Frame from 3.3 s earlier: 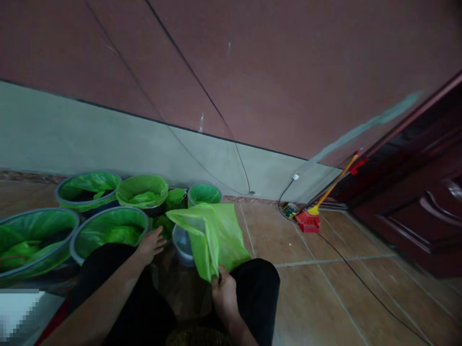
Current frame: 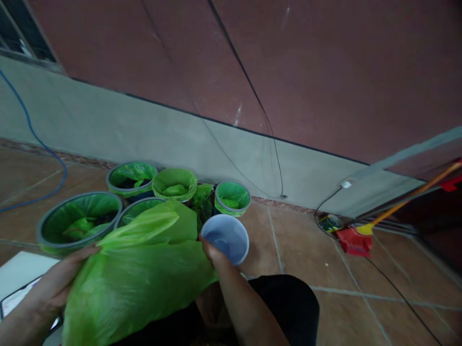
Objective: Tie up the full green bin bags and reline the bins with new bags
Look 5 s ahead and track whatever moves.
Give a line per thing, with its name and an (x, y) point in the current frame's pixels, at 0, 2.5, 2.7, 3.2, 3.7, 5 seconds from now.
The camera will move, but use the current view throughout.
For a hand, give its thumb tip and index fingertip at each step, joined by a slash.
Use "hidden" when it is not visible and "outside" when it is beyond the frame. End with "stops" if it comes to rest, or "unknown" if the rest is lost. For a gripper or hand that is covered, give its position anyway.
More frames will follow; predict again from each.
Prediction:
green plastic bin bag: (137, 274) (224, 244) (224, 242) (229, 241) (225, 241) (223, 241)
left hand: (109, 252)/(120, 241) (196, 233)/(195, 231) (204, 228)/(206, 221) (204, 224)/(207, 223) (210, 219)/(211, 221) unknown

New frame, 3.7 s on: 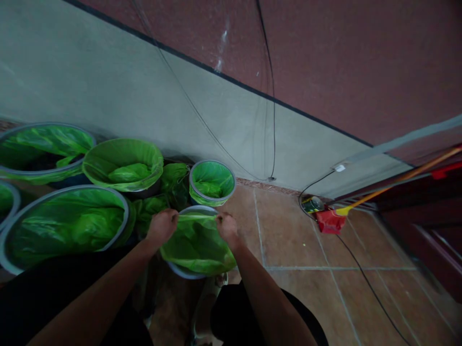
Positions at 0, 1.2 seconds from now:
right hand: (218, 219)/(215, 219) (227, 218)/(224, 225)

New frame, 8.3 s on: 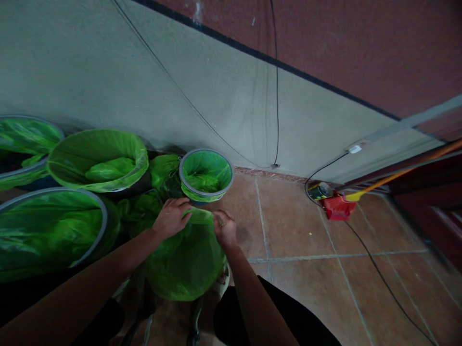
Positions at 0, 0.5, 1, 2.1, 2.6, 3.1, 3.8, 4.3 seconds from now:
green plastic bin bag: (186, 256) (185, 257) (191, 244) (189, 247) (188, 248) (189, 244) (187, 253) (187, 254)
small pale blue bin: (186, 258) (185, 258) (191, 246) (189, 249) (188, 250) (189, 245) (187, 255) (187, 256)
right hand: (216, 218)/(211, 214) (208, 218)/(209, 216) (223, 227)/(222, 226) (220, 219)/(215, 219) (211, 210)/(209, 212) (220, 224)/(219, 222) (209, 218)/(207, 216) (205, 222)/(211, 207)

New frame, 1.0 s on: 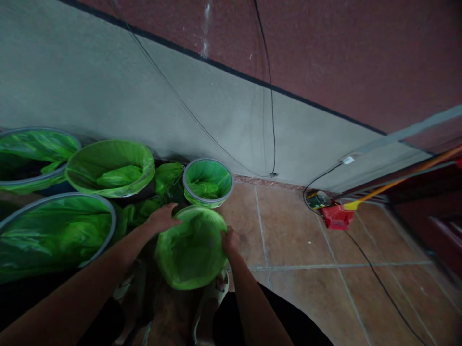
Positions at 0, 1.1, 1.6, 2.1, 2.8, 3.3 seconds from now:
green plastic bin bag: (192, 248) (190, 250) (189, 252) (190, 248) (188, 257) (188, 258)
small pale blue bin: (192, 250) (190, 252) (189, 254) (190, 249) (188, 259) (188, 260)
left hand: (179, 222)/(176, 205) (183, 218)/(187, 220) (199, 213)/(194, 213) (186, 219)/(183, 198) (188, 218)/(187, 218) (183, 228)/(180, 210)
right hand: (223, 232)/(222, 232) (220, 224)/(215, 225) (212, 216)/(210, 217) (220, 229)/(219, 227) (210, 223)/(208, 221) (205, 227)/(211, 213)

